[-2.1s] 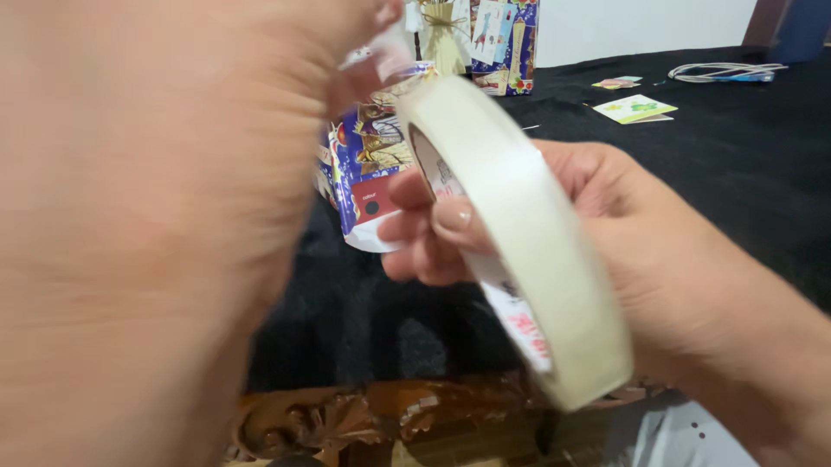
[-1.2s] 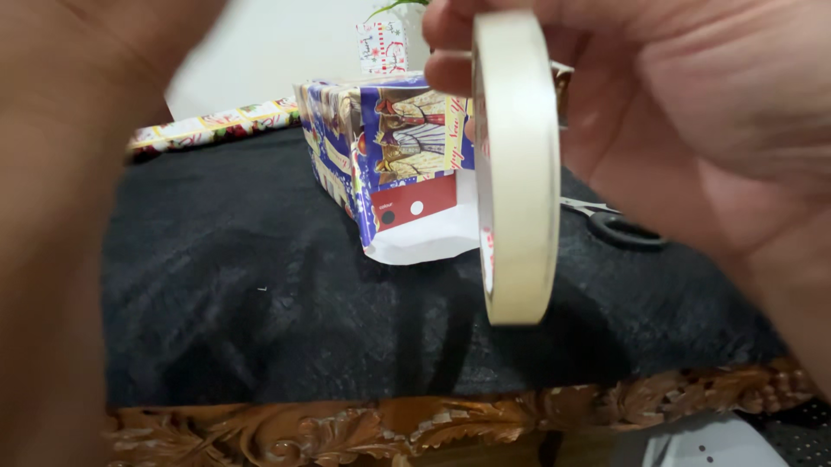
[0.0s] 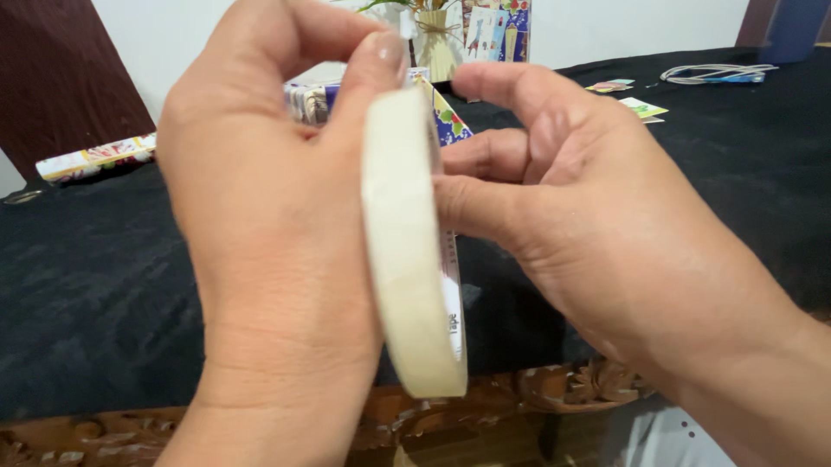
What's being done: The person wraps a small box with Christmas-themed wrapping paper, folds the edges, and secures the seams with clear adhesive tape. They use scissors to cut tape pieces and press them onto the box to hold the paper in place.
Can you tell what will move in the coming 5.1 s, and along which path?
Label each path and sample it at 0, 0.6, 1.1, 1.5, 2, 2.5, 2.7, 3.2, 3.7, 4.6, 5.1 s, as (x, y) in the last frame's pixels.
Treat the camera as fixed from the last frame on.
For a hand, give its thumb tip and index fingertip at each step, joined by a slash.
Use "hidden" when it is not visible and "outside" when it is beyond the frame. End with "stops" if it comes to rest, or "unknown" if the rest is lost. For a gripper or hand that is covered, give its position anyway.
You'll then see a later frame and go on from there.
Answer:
roll of clear adhesive tape: (415, 241) (422, 281) (398, 289) (261, 343) (257, 385) (262, 377) (356, 373) (402, 388) (183, 334) (244, 237) hidden
black-handled scissors: hidden hidden (563, 200) (621, 83) (551, 212) (611, 104) (623, 164) (598, 207) stops
box in blue Christmas wrapping paper: (435, 123) (435, 123) (435, 123) (435, 123) (435, 123) (435, 123) (435, 123) (435, 123) (435, 123) (367, 147) (375, 150)
small piece of clear tape: hidden hidden hidden hidden hidden (322, 99) (392, 82) (423, 64) (420, 172) (357, 186) (357, 186)
left hand: (383, 49)/(378, 64) (364, 16)/(362, 25) (378, 113)/(376, 92) (287, 149)/(281, 101) (311, 215)/(316, 146) (324, 210)/(327, 92) (373, 189)/(368, 78) (427, 220)/(430, 70) (263, 154)/(234, 96) (334, 188)/(308, 93) (322, 146)/(304, 86)
right hand: (425, 181)/(440, 86) (450, 209)/(438, 167) (612, 217)/(635, 200) (635, 149)/(630, 202) (653, 247)/(680, 304) (618, 143)/(660, 215) (608, 177)/(680, 191) (472, 49)/(463, 86) (423, 149)/(428, 168) (363, 192)/(362, 193) (369, 190)/(362, 191)

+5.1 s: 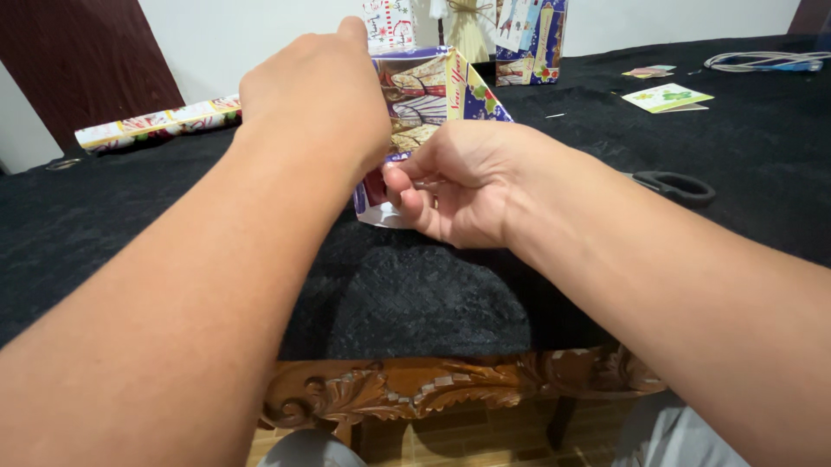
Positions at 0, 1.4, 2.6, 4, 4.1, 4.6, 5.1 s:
roll of clear adhesive tape: hidden (217, 218) (549, 293) (518, 316) (513, 313) (502, 275) (412, 298)
black-handled scissors: (656, 185) (656, 185) (656, 185) hidden hidden (601, 175) (712, 134)
small piece of clear tape: (390, 161) (353, 156) hidden hidden hidden hidden hidden
left hand: (358, 119)/(343, 56) (304, 33)/(258, 45) (546, 51)/(553, 83) (441, 53)/(436, 70) (450, 54)/(449, 73) (455, 68)/(458, 82) (425, 120)/(424, 108)
right hand: (402, 165)/(395, 165) (416, 165)/(406, 168) (563, 3)/(528, 28) (521, 263)/(492, 243) (539, 249)/(501, 231) (627, 205)/(685, 189) (757, 182)/(762, 216)

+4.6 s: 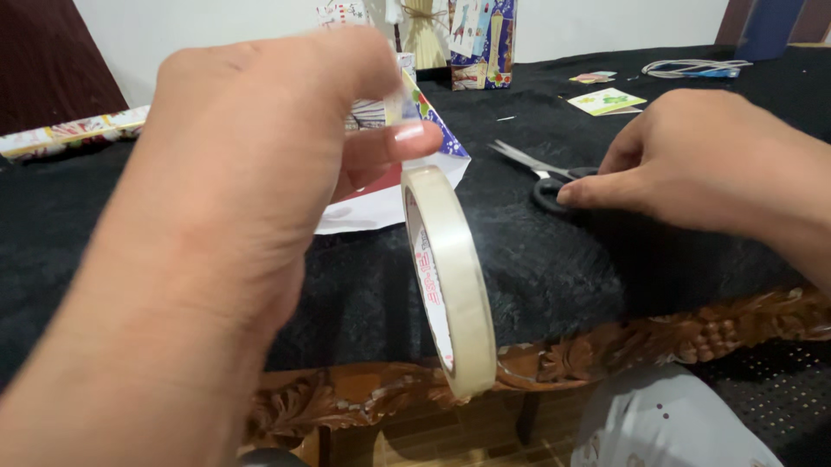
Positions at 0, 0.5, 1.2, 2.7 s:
roll of clear adhesive tape: (448, 282) (356, 309) (358, 373) (389, 376)
black-handled scissors: (556, 178) (654, 137) (594, 234) hidden
small piece of clear tape: hidden hidden (385, 147) (398, 121)
left hand: (388, 77)/(396, 90) (357, 128)/(364, 116) (359, 208)/(375, 168) (260, 37)/(389, 107)
right hand: (578, 207)/(632, 189) (692, 181)/(700, 213) (722, 274)/(701, 318) (416, 120)/(424, 136)

